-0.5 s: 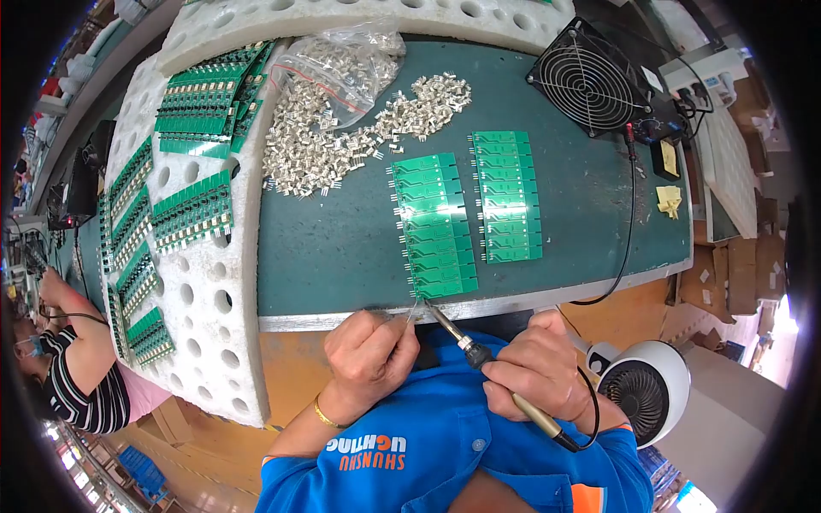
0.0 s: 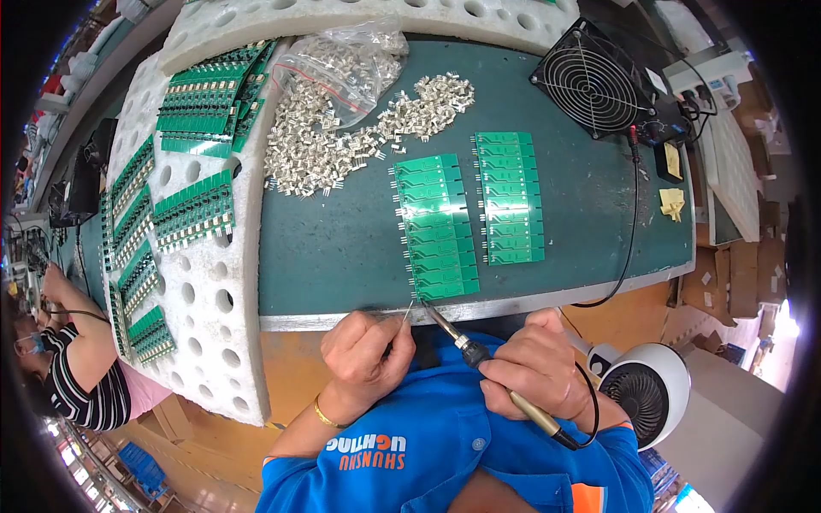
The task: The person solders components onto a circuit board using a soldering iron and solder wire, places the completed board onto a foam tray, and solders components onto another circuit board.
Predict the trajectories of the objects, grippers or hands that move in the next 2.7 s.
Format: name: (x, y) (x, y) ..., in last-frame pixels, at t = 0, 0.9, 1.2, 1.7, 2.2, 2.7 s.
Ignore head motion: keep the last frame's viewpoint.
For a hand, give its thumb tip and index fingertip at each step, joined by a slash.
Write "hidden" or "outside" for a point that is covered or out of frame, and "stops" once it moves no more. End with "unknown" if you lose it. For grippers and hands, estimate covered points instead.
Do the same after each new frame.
soldering iron: (491, 368) (521, 330) (521, 311) (519, 287) (533, 260) (518, 244)
thin solder wire: (405, 315) (393, 299) (391, 294) (388, 284) (372, 254) (369, 231)
left hand: (402, 322)/(400, 323) (393, 309)/(388, 307) (391, 303)/(386, 299) (391, 288)/(385, 290) (375, 256)/(369, 265) (370, 236)/(364, 243)
right hand: (482, 375)/(486, 367) (509, 353)/(517, 329) (515, 348)/(516, 311) (517, 357)/(508, 306) (538, 314)/(528, 264) (504, 279)/(511, 241)

